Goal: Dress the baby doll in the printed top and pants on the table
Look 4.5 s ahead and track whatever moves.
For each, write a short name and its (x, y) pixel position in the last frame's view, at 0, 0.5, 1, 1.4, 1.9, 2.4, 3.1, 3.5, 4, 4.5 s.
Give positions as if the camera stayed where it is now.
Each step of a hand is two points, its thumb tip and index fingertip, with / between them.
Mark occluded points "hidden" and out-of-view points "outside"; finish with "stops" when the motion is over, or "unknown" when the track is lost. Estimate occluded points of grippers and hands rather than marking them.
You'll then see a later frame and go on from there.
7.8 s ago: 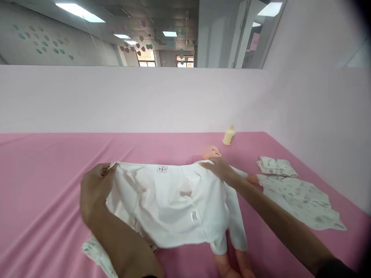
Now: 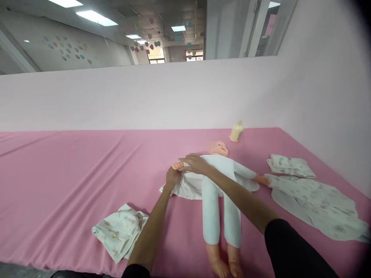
white printed baby top: (190, 185) (188, 185) (187, 185) (187, 182) (190, 169) (201, 177) (199, 175) (198, 176) (200, 175) (201, 171)
left hand: (180, 170)/(180, 169) (171, 168)/(171, 170) (177, 165)/(172, 168) (184, 157)/(181, 156) (193, 179)/(191, 180) (197, 167)/(196, 173) (173, 162)/(172, 164) (183, 166)/(184, 171) (195, 170)/(194, 176) (196, 169)/(195, 177)
right hand: (182, 170)/(180, 160) (184, 169)/(184, 164) (183, 169)/(184, 164) (183, 169)/(183, 160) (203, 156)/(198, 157) (205, 155)/(203, 154) (207, 154)/(204, 155) (207, 156)/(203, 155) (208, 155)/(204, 155) (209, 159)/(207, 155)

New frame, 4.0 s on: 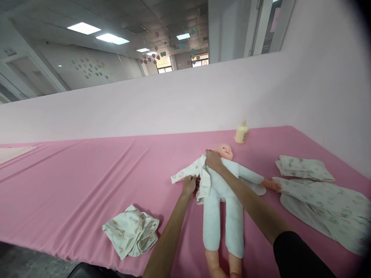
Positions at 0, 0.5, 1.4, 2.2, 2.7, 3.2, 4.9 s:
white printed baby top: (203, 178) (203, 174) hidden (245, 182) (243, 188) (245, 189) (247, 182)
left hand: (197, 173)/(196, 179) (197, 172)/(197, 180) (249, 171)/(253, 165) (246, 165)/(246, 160) (258, 168)/(257, 160) (269, 170)/(263, 166) (249, 177)/(251, 171)

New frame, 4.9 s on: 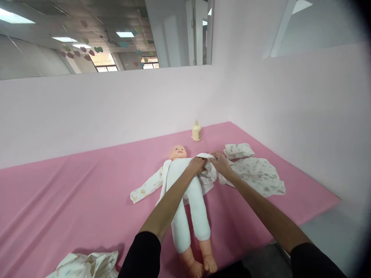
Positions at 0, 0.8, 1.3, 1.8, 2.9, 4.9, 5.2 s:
white printed baby top: (206, 175) (204, 179) (193, 170) (194, 185) (197, 178) (194, 176) (192, 175)
left hand: (206, 170)/(207, 164) (168, 195)/(166, 188) (176, 196)/(177, 189) (176, 166)/(171, 173) (172, 158)/(173, 161) (178, 160)/(180, 162) (179, 160)/(182, 161)
right hand: (211, 158)/(208, 155) (207, 191)/(210, 193) (190, 183)/(190, 186) unknown

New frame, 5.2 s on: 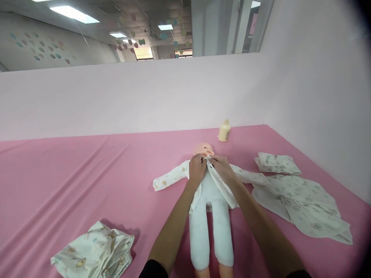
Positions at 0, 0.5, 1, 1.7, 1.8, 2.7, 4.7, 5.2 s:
white printed baby top: (216, 179) (207, 177) (205, 181) (203, 183) (203, 183) (199, 182) (206, 172) (207, 176)
left hand: (203, 159)/(206, 161) (203, 158)/(206, 160) (204, 158)/(205, 160) (204, 158)/(205, 161) (204, 157)/(205, 161) (203, 158)/(204, 161) (201, 161)/(202, 161) (203, 179)/(198, 180)
right hand: (208, 158)/(210, 164) (206, 159)/(203, 163) (204, 160)/(199, 159) stops

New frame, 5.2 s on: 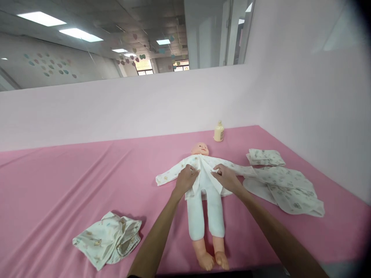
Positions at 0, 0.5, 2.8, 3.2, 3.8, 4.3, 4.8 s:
white printed baby top: (202, 168) (202, 171) (209, 176) (207, 176) (204, 177) (201, 177) (201, 178)
left hand: (199, 171)/(194, 172) (197, 165)/(196, 165) (201, 160)/(203, 162) (201, 158)/(203, 161) (203, 160)/(204, 160) (202, 158)/(203, 160) (201, 159)/(200, 165)
right hand: (213, 171)/(214, 171) (205, 164)/(203, 163) unknown

